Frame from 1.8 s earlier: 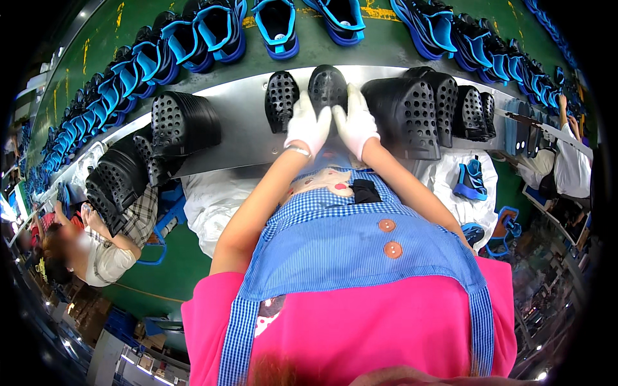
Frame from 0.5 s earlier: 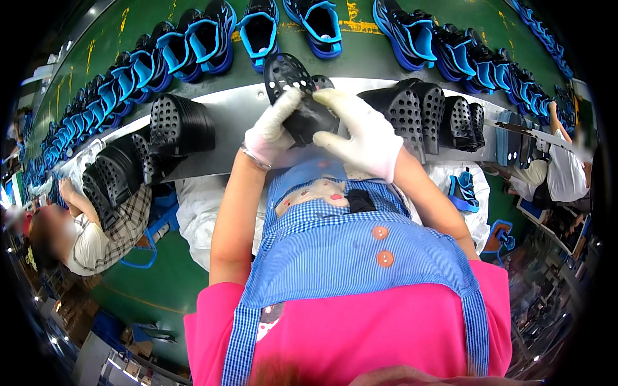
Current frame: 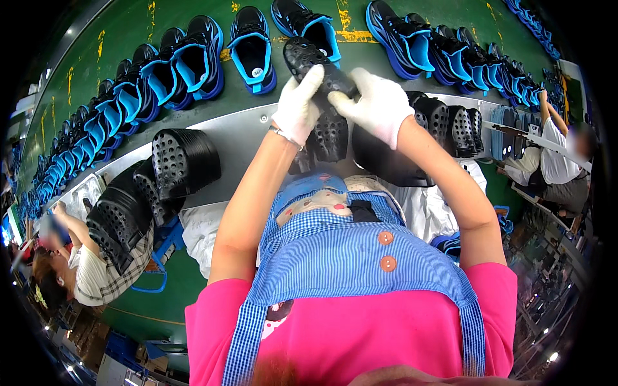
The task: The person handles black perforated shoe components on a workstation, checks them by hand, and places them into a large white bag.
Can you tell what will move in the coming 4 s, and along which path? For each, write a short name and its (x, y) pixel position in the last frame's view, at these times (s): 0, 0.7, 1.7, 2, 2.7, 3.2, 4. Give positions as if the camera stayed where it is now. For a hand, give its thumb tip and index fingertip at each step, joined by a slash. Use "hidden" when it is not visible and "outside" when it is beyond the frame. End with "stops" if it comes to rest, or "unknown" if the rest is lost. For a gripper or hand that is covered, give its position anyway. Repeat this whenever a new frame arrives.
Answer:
black perforated shoe insert: (318, 69) (317, 41) hidden hidden hidden hidden hidden
black and blue sneaker: (307, 25) (297, 27) (278, 33) (258, 44) stops
black and blue sneaker: (464, 188) (464, 188) (464, 188) (464, 188) (464, 188) (457, 190) (538, 155)
black and blue sneaker: (447, 246) (447, 246) (447, 246) (447, 246) (460, 240) (476, 206) (579, 173)
left hand: (319, 67)/(329, 62) (331, 82)/(326, 61) (295, 74)/(295, 66) (276, 102)/(273, 81) (284, 131)/(281, 109) (284, 133)/(281, 112) (314, 129)/(313, 117)
right hand: (332, 97)/(355, 90) (319, 42)/(338, 44) (300, 68)/(308, 64) (337, 181)/(332, 165) (441, 242)/(451, 236) (454, 196)/(455, 187) (562, 207)/(564, 187)

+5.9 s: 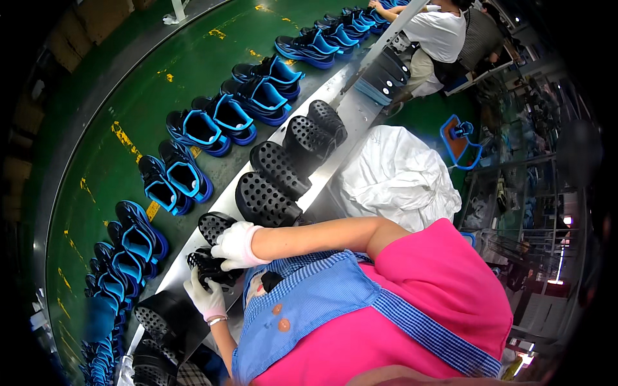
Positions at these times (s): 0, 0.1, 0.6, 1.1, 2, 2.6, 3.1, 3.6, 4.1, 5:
black perforated shoe insert: (205, 262) (196, 267) (182, 247) (177, 269) (160, 197) hidden hidden hidden hidden hidden
black and blue sneaker: (162, 184) (162, 184) (162, 184) (162, 184) (160, 187) (171, 183) (159, 192) (155, 205) (160, 220) (160, 220)
left hand: (205, 283)/(192, 267) (197, 288)/(181, 273) (188, 278)/(171, 258) (161, 266)/(164, 244) (183, 209)/(178, 203) (201, 195)/(203, 197) (180, 208)/(178, 210) (171, 209)/(170, 212) (233, 252)/(203, 247) (203, 242)/(192, 238)
right hand: (226, 269)/(226, 256) (224, 270)/(224, 256) (202, 239)/(191, 244) (185, 270)/(196, 258) (165, 198)/(177, 188) (168, 194)/(173, 191) (183, 219)/(187, 203) (252, 242)/(243, 228) (250, 241)/(239, 226) (243, 243)/(237, 225)

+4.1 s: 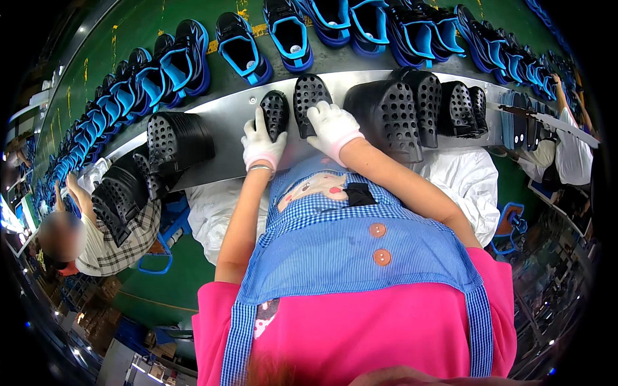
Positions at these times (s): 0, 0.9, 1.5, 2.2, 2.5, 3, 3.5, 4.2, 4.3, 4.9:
black perforated shoe insert: (312, 104) (311, 99) (278, 73) (281, 45) hidden hidden hidden hidden hidden hidden
black perforated shoe insert: hidden hidden hidden (286, 128) (286, 128) (286, 128) (285, 113) (265, 115) (269, 110) (311, 46)
black and blue sneaker: (288, 35) (288, 35) (288, 35) (273, 32) (274, 32) (274, 34) (239, 40) (226, 38) stops
left hand: (285, 134)/(258, 108) (271, 105)/(259, 91) (269, 70)/(288, 68) (293, 71)/(290, 64) (295, 71)/(291, 68) (292, 74)/(289, 77) (253, 58)/(248, 46) (242, 96)/(268, 92) (247, 90)/(270, 87) (284, 36)/(295, 44)
right hand: (314, 139)/(315, 117) (314, 139)/(323, 117) (284, 95)/(308, 90) (281, 50)/(298, 52) (276, 47)/(292, 51) (269, 45)/(279, 47) (272, 134)/(279, 114) (286, 139)/(278, 111) (285, 135)/(290, 106) (311, 59)/(327, 52)

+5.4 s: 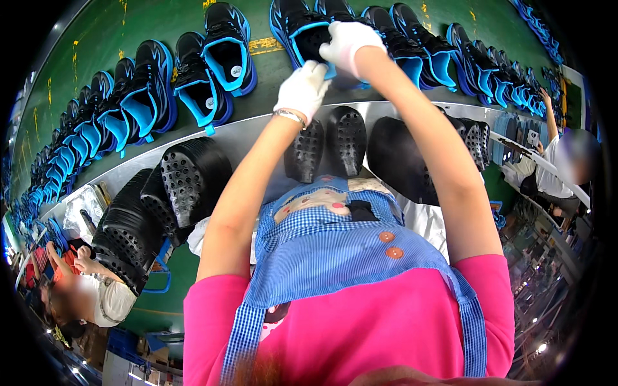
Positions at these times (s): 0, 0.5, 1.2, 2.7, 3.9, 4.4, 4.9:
black perforated shoe insert: (346, 140) (346, 140) (357, 142) (391, 124) (350, 60) hidden hidden
black and blue sneaker: (301, 35) (296, 36) (292, 50) (276, 64) stops
black and blue sneaker: (353, 46) (353, 46) (353, 46) (353, 46) (338, 48) (323, 43) (330, 42)
left hand: (329, 82)/(325, 71) (329, 84)/(323, 81) (312, 83)/(304, 74) (355, 111)/(371, 103) (346, 93)/(336, 74) (342, 87)/(337, 84) (348, 85)/(337, 76)
right hand: (325, 48)/(337, 42) (296, 49)/(308, 50) (349, 129)/(357, 118) (368, 159)/(362, 140) (359, 72)/(374, 72) (319, 50)/(328, 53) (322, 46)/(326, 45)

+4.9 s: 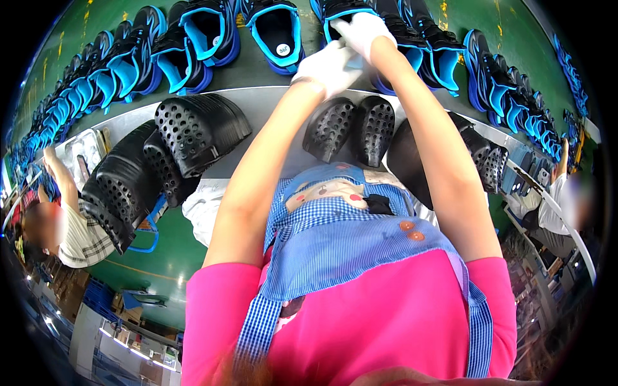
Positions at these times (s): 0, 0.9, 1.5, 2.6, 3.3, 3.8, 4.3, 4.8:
black perforated shoe insert: (330, 128) (330, 130) (328, 121) (364, 104) hidden hidden hidden hidden
black and blue sneaker: (346, 19) (314, 31) stops
black and blue sneaker: (413, 75) (413, 75) (413, 75) (413, 75) (358, 27) (348, 29) (342, 32) (332, 26)
left hand: (357, 68)/(348, 57) (224, 171)/(210, 136) (302, 137)/(293, 125) (361, 75)/(356, 71) (372, 83)/(359, 71) (361, 78)/(352, 74) (356, 77)/(347, 60) (360, 131)/(364, 114)
right hand: (337, 22)/(344, 22) (331, 136)/(332, 130) (321, 158)/(327, 134) (367, 125)/(381, 109) (353, 46)/(363, 50) (348, 40)/(353, 43) (378, 154)/(390, 131) (377, 141)/(380, 128)

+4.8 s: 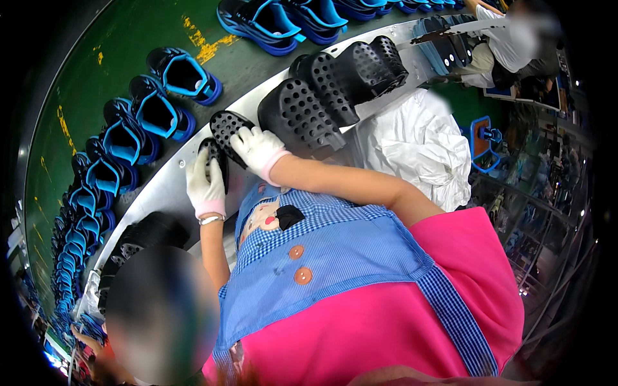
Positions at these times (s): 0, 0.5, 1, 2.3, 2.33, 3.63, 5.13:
black perforated shoe insert: (235, 136) (216, 139) (173, 142) hidden hidden hidden hidden
left hand: (212, 160)/(205, 147) (195, 151)/(207, 143) (169, 140)/(184, 125) (221, 101)/(219, 102) (221, 99)/(220, 100) (315, 106)/(318, 104) (321, 256)/(319, 256)
right hand: (244, 152)/(239, 141) (235, 172)/(229, 141) (205, 160)/(212, 134) (186, 88)/(198, 86) (187, 87)/(198, 85) (387, 77)/(401, 58) (314, 139)/(311, 121)

